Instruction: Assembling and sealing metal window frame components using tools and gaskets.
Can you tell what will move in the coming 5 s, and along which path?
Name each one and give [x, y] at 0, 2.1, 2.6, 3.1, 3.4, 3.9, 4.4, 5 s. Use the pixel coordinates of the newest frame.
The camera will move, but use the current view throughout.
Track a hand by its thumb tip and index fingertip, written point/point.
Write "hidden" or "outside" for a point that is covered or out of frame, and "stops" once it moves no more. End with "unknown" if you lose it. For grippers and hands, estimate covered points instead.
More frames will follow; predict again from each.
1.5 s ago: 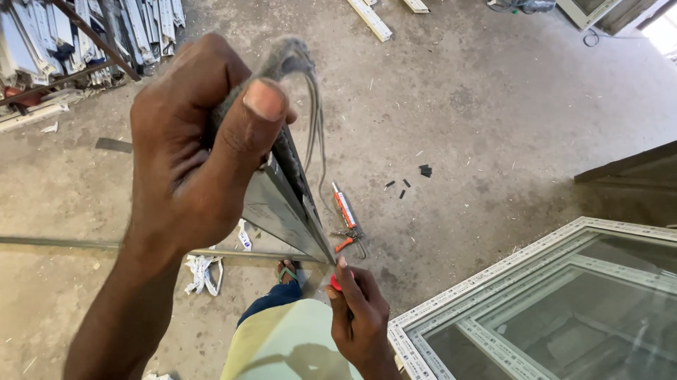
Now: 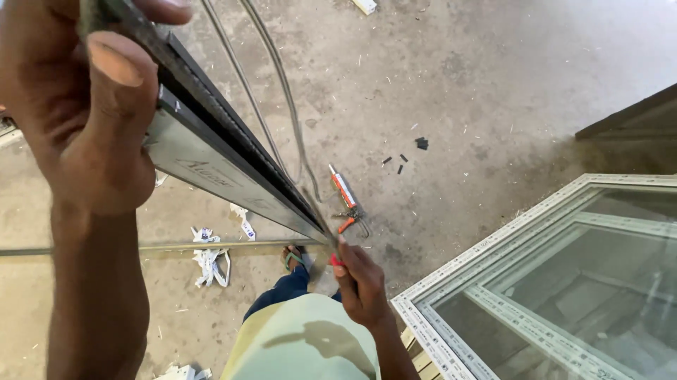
long dark aluminium frame profile: [227, 169] [229, 160] [207, 135] [165, 147] [220, 120] [228, 124] [225, 122] [213, 125]
chisel with red and blue handle: [332, 251] hidden hidden [293, 203] [288, 186] [299, 194] [302, 204] [307, 171]
grey fuzzy seal strip: [185, 79] [263, 78] [248, 49] outside [160, 16] [182, 38] [176, 47] [157, 79]
grey fuzzy seal strip: [238, 79] [222, 96] [204, 80] [140, 9] outside [117, 3] [101, 21] [88, 20]
left hand: [145, 65]/[170, 56] [213, 146]/[216, 123] [194, 135]/[212, 104] [182, 69]/[187, 47] [185, 56]/[170, 40] [190, 57]/[170, 22] [180, 73]/[160, 56] [148, 83]/[130, 40]

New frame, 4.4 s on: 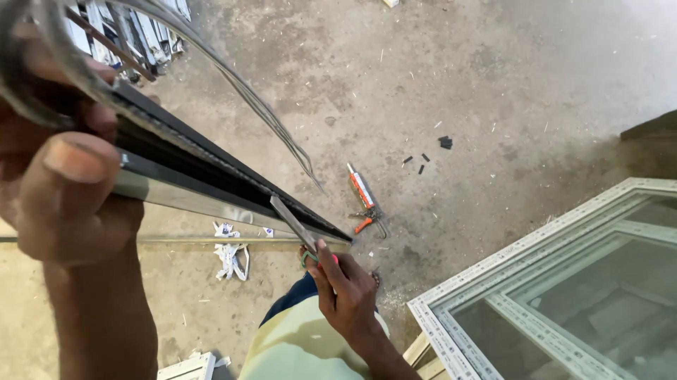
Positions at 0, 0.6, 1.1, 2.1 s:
long dark aluminium frame profile: [201, 185] [183, 193] [188, 223] [196, 217]
chisel with red and blue handle: [315, 248] [318, 214] [316, 188] [350, 245]
grey fuzzy seal strip: [122, 106] [138, 125] [203, 120] [172, 152]
grey fuzzy seal strip: [16, 84] outside [17, 110] [263, 140]
left hand: [138, 133]/[108, 115] [87, 155]/[62, 101] [100, 175]/[83, 113] [53, 177]/[81, 165]
right hand: [314, 267]/[321, 240] [285, 214]/[289, 201] [282, 208]/[281, 200] [335, 235]/[339, 234]

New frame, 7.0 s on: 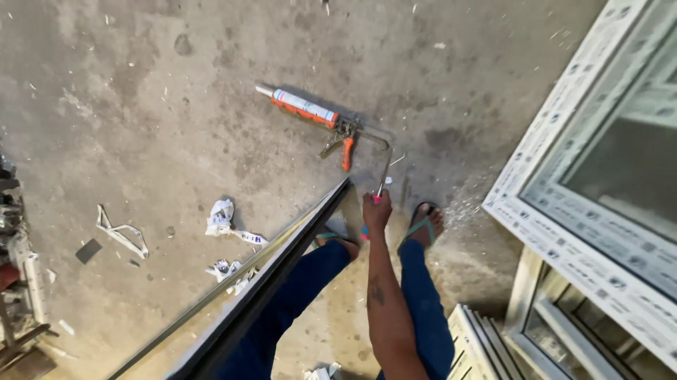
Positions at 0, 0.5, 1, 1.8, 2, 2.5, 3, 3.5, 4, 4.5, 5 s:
long dark aluminium frame profile: hidden [3, 351] outside outside outside outside stops
chisel with red and blue handle: [378, 196] hidden hidden hidden hidden hidden hidden hidden hidden hidden outside

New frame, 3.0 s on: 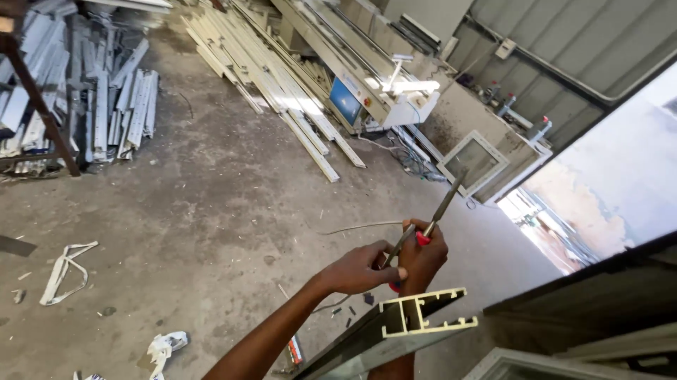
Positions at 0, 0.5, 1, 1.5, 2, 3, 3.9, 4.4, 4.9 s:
long dark aluminium frame profile: [376, 338] [376, 338] [376, 338] [376, 338] [376, 338] [376, 338] [348, 372] outside outside
chisel with red and blue handle: [428, 230] [365, 261] [353, 260] [349, 223] [346, 281] [411, 289] [390, 293] [440, 344] outside
grey fuzzy seal strip: [400, 241] [370, 250] [321, 232] [394, 326] [356, 300] [484, 335] outside outside outside
left hand: [397, 263]/[393, 263] [378, 253]/[378, 267] [352, 225]/[373, 234] [335, 194]/[353, 201] [364, 246]/[362, 261] [445, 308]/[460, 308] [403, 309]/[438, 331] outside outside
right hand: [410, 228]/[414, 227] [363, 283]/[375, 264] [346, 322]/[345, 312] unknown

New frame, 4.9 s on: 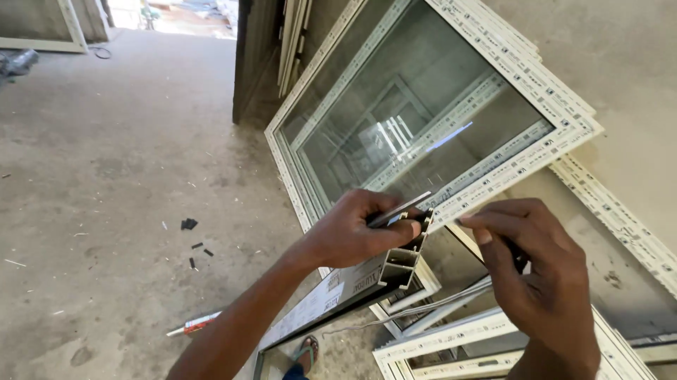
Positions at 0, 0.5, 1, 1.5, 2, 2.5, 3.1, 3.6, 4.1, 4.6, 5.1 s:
long dark aluminium frame profile: [354, 287] [343, 289] [350, 292] [351, 295] [356, 294] [358, 297] [360, 298] [366, 293] [356, 288] [359, 279] [353, 274]
chisel with red and blue handle: [383, 218] [386, 217] [398, 226] [393, 225] [401, 224] [405, 225] [408, 228] [414, 225] [369, 233] [375, 221] [363, 206]
grey fuzzy seal strip: [450, 300] [391, 298] [434, 269] [432, 262] [440, 269] [447, 272] [468, 286] [469, 253] [460, 241] [483, 240] [479, 242]
left hand: [414, 231]/[413, 229] [399, 230]/[398, 235] [405, 240]/[408, 237] [396, 239]/[402, 233] [405, 241]/[412, 230] [404, 245]/[412, 236] [410, 246]/[417, 235] [420, 241]/[423, 236] [391, 223]/[392, 206] [389, 221]/[393, 201] [389, 202]/[388, 193]
right hand: [481, 229]/[472, 214] [451, 223]/[438, 204] [452, 233]/[451, 217] [455, 230]/[452, 211] [457, 226]/[458, 215] [462, 231]/[452, 210] [480, 252]/[473, 221] [477, 227]/[474, 207] [433, 210]/[439, 182] [465, 201]/[465, 179] [471, 209]/[467, 186]

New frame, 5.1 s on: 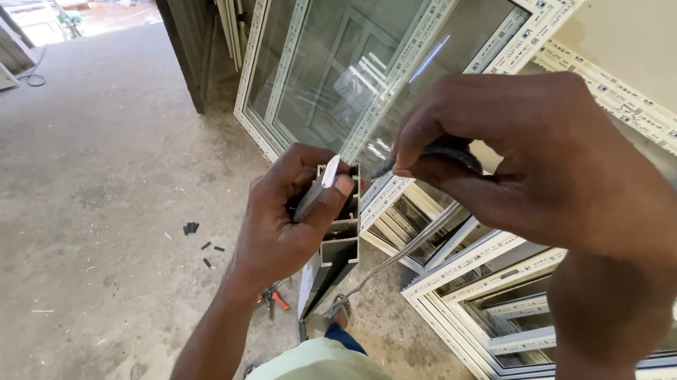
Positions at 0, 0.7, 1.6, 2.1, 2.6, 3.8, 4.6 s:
chisel with red and blue handle: [313, 196] [322, 190] [332, 181] [336, 183] [332, 187] [344, 203] [348, 198]
grey fuzzy seal strip: [442, 217] [433, 210] [431, 202] [423, 201] [418, 202] [421, 221] [420, 236]
left hand: [341, 183]/[338, 173] [349, 178]/[343, 164] [354, 175]/[350, 161] [356, 180]/[352, 152] [349, 184]/[348, 161] [342, 189]/[341, 169] [345, 196]/[348, 166]
right hand: [428, 177]/[415, 153] [408, 164]/[405, 142] [401, 155]/[400, 135] [397, 160]/[394, 138] [394, 160]/[389, 141] [390, 179]/[368, 150] [392, 181]/[373, 168]

